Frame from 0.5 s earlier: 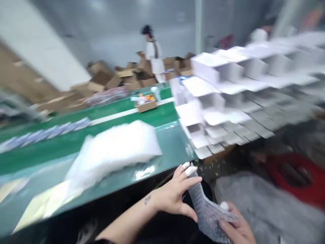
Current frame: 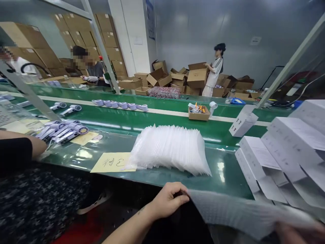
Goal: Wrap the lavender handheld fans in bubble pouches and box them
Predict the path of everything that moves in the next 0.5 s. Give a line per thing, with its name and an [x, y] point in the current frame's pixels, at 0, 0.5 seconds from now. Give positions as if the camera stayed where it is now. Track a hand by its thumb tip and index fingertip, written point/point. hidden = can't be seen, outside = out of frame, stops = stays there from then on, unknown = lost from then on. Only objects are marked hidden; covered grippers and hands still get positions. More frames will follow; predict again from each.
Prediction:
bubble pouch: [244, 213] [207, 144]
left hand: [189, 198]/[190, 198] [188, 189]/[186, 191]

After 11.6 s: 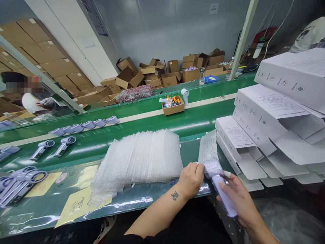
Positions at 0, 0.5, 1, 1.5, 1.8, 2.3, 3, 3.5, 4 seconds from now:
bubble pouch: [209, 152] [207, 169] [210, 169] [159, 158] [154, 160] [177, 138] [194, 122] [198, 136] [195, 148]
lavender handheld fan: [221, 186] [221, 185] [209, 171] [162, 160] [156, 161] [179, 139] [196, 125] [199, 142] [195, 151]
white product box: [233, 135] [233, 135] [233, 135] [231, 134] [210, 141] [202, 157] [195, 155] [194, 160] [195, 154]
left hand: [200, 169]/[201, 169] [213, 180]/[217, 176] [191, 143]/[192, 135] [148, 148]/[148, 144] [130, 147]/[133, 144] [162, 128]/[163, 125] [187, 105]/[185, 108] [200, 123]/[194, 118] [207, 167]/[203, 145]
right hand: [221, 180]/[222, 173] [219, 178]/[222, 179] [227, 154]/[241, 160] [232, 157]/[223, 156] [216, 130]/[210, 133] [196, 148]/[189, 135] [196, 153]/[203, 135] [194, 154]/[202, 137] [193, 159]/[199, 135]

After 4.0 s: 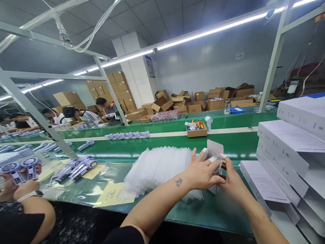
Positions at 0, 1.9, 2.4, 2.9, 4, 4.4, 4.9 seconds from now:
white product box: [214, 171] [209, 135] stops
stack of bubble pouches: [160, 171] [164, 177] [167, 174] [161, 176] [152, 176] stops
left hand: [224, 182]/[222, 163] [142, 166]/[144, 162] [171, 145]/[168, 149] [160, 141]/[162, 143] [231, 138]/[225, 132] [234, 139]/[227, 133] [216, 138]/[214, 135]

